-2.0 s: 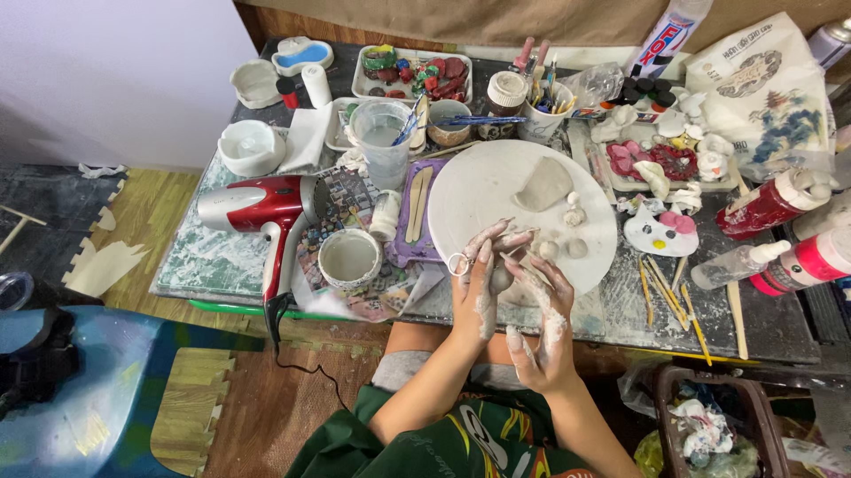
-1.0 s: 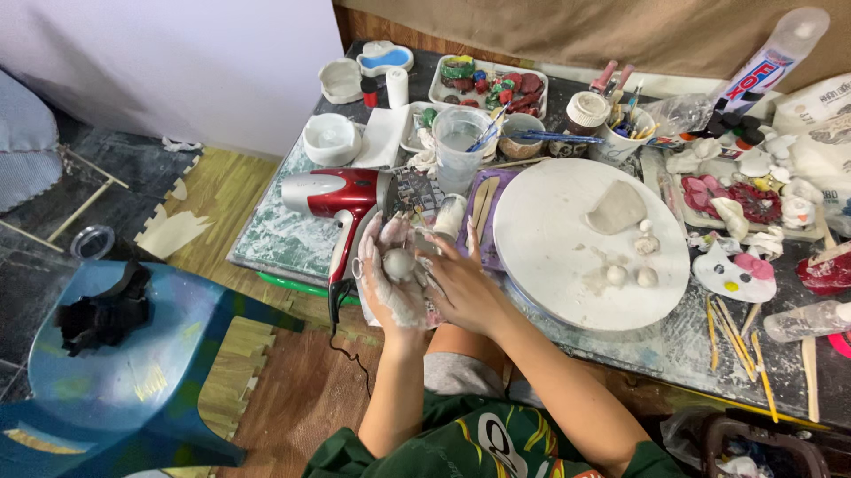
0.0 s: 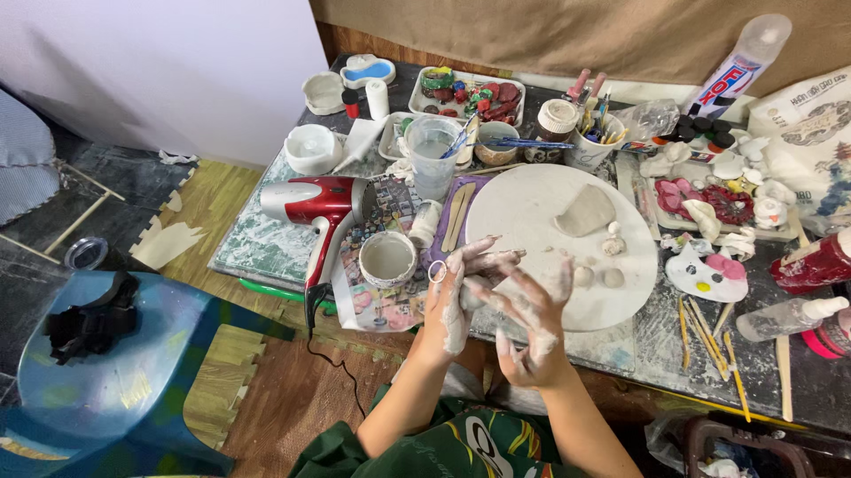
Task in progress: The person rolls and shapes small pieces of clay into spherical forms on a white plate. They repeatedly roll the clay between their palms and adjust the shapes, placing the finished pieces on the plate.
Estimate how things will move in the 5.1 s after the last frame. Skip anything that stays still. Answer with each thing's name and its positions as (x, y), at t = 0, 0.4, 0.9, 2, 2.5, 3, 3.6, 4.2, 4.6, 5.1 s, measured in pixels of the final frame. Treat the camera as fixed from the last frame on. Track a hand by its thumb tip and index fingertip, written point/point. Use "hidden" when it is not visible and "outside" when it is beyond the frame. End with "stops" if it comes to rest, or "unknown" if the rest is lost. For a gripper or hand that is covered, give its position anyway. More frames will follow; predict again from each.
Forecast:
gray clay ball figure: (473, 288) (485, 290) (505, 279) (518, 273) stops
left hand: (453, 259)/(491, 241) (466, 260)/(503, 244) (489, 245)/(522, 232) (505, 244)/(536, 231) stops
right hand: (499, 322)/(506, 282) (513, 333)/(503, 292) (557, 321)/(571, 273) (534, 306)/(555, 269) (535, 310)/(551, 272) (538, 316)/(552, 277) (525, 322)/(537, 288) (523, 315)/(531, 283) (528, 322)/(546, 283) (516, 330)/(532, 293)

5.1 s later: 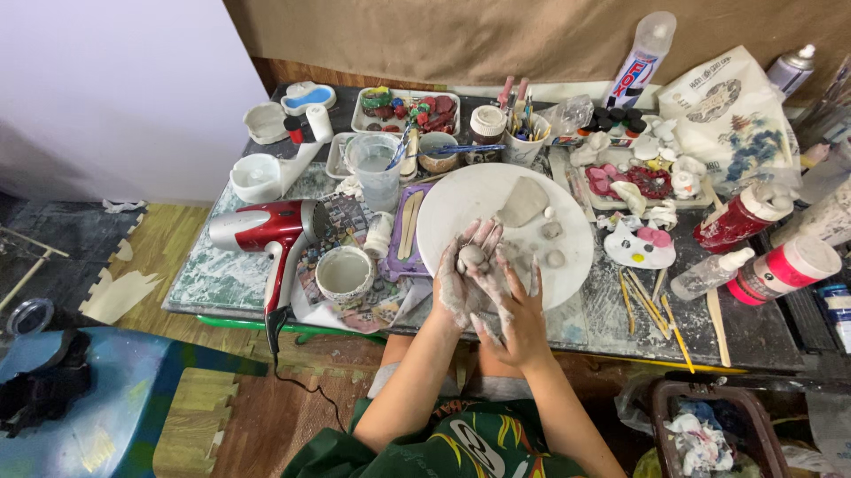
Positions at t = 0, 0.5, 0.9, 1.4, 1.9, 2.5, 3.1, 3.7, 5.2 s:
left hand: (453, 238)/(479, 220) (455, 242)/(481, 224) (455, 241)/(482, 225) (455, 241)/(481, 225) (456, 243)/(481, 227) (456, 242)/(482, 226) (458, 227)/(487, 213) (468, 226)/(500, 218) (467, 231)/(497, 221)
right hand: (476, 315)/(483, 276) (481, 311)/(496, 270) (475, 315)/(486, 274) (484, 306)/(498, 265) (491, 295)/(507, 250) (487, 301)/(505, 255) (516, 291)/(540, 246) (492, 300)/(521, 248) (478, 302)/(487, 259)

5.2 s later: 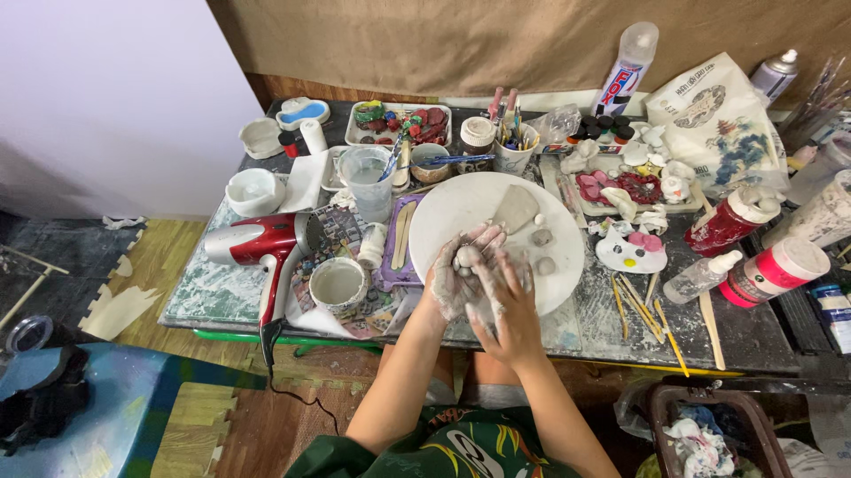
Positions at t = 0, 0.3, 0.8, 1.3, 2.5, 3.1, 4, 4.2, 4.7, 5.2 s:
gray clay ball figure: (467, 258) (465, 258) (465, 257) (467, 259) (477, 266) (477, 264) (479, 269) stops
left hand: (458, 236)/(488, 225) (458, 238)/(485, 227) (455, 235)/(484, 223) (457, 236)/(487, 226) (468, 236)/(500, 232) (466, 234)/(499, 231) (470, 242)/(501, 239) stops
right hand: (470, 305)/(478, 262) (475, 305)/(479, 265) (462, 314)/(464, 271) (467, 307)/(483, 257) (490, 272)/(483, 247) (472, 295)/(482, 249) (473, 287)/(484, 250) (475, 288)/(482, 253) (477, 286)/(491, 245) (479, 288)/(487, 254)

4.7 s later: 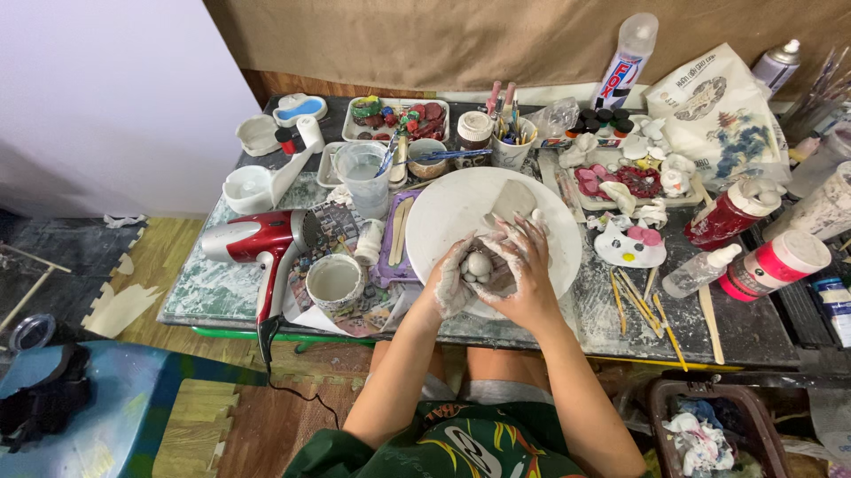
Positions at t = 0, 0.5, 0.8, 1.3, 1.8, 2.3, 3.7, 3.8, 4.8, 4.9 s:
gray clay ball figure: (479, 266) (479, 267) (481, 266) (494, 257) (500, 251) (500, 253) stops
left hand: (468, 235)/(497, 234) (466, 236)/(497, 235) (470, 239)/(495, 235) (472, 238)/(494, 237) (481, 244)/(497, 237) (483, 242)/(493, 226) (494, 259)/(480, 215) (492, 253)/(480, 218) (497, 257)/(483, 219) (499, 266)/(484, 221)
right hand: (473, 283)/(486, 241) (475, 285)/(482, 250) (476, 283)/(486, 250) (486, 271)/(503, 241) (493, 266)/(514, 237) (491, 267)/(513, 239) (488, 271)/(509, 240) stops

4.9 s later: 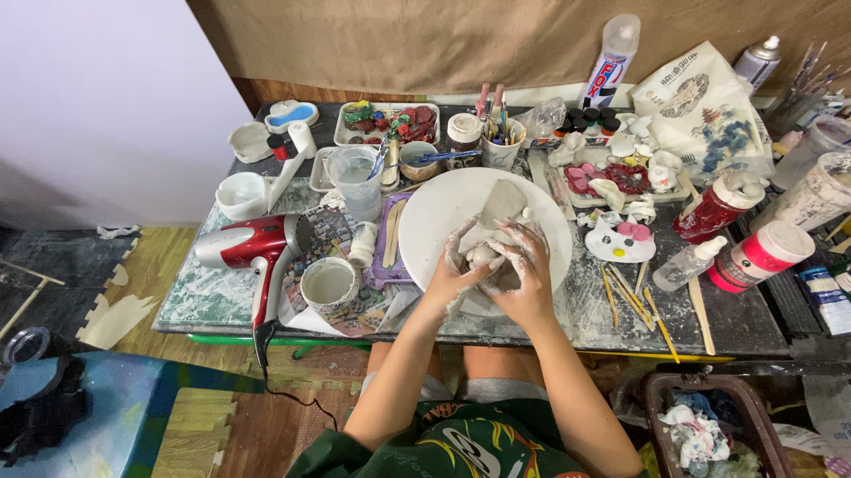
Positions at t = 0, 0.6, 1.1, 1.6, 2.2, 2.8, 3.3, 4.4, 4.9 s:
left hand: (489, 265)/(474, 221) (496, 276)/(478, 218) (490, 262)/(477, 217) (485, 261)/(475, 220) (486, 262)/(477, 219) (473, 248)/(477, 223) (483, 253)/(476, 221) (460, 241)/(477, 222) (445, 230)/(475, 227)
right hand: (479, 273)/(494, 243) (483, 272)/(494, 240) (481, 275)/(496, 239) (479, 275)/(493, 240) (482, 276)/(496, 239) (484, 272)/(499, 239) (485, 274)/(497, 236) (481, 272)/(495, 239) (476, 272)/(480, 232)

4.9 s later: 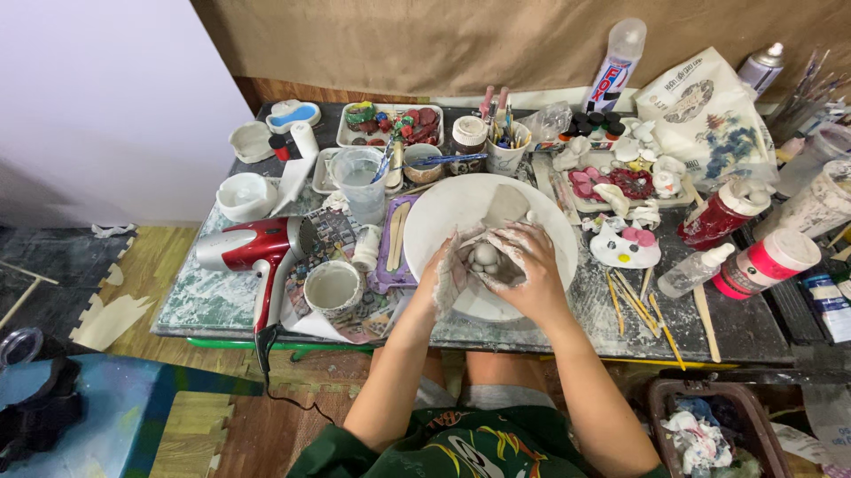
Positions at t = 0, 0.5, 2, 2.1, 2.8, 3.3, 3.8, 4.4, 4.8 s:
gray clay ball figure: (485, 256) (471, 263) (469, 264) (469, 263) (469, 266) (476, 255) (475, 248) (463, 225) (458, 224)
left hand: (452, 233)/(482, 230) (446, 231)/(483, 234) (445, 255)/(476, 245) (446, 255)/(474, 243) (447, 257)/(481, 248) (476, 264)/(460, 231) (491, 262)/(455, 219) (476, 237)/(446, 205) (472, 236)/(443, 203)
right hand: (484, 276)/(489, 236) (469, 279)/(473, 233) (467, 280)/(477, 247) (468, 279)/(478, 246) (467, 282)/(475, 247) (478, 273)/(489, 232) (484, 270)/(492, 234) (486, 255)/(482, 203) (481, 229)/(475, 211)

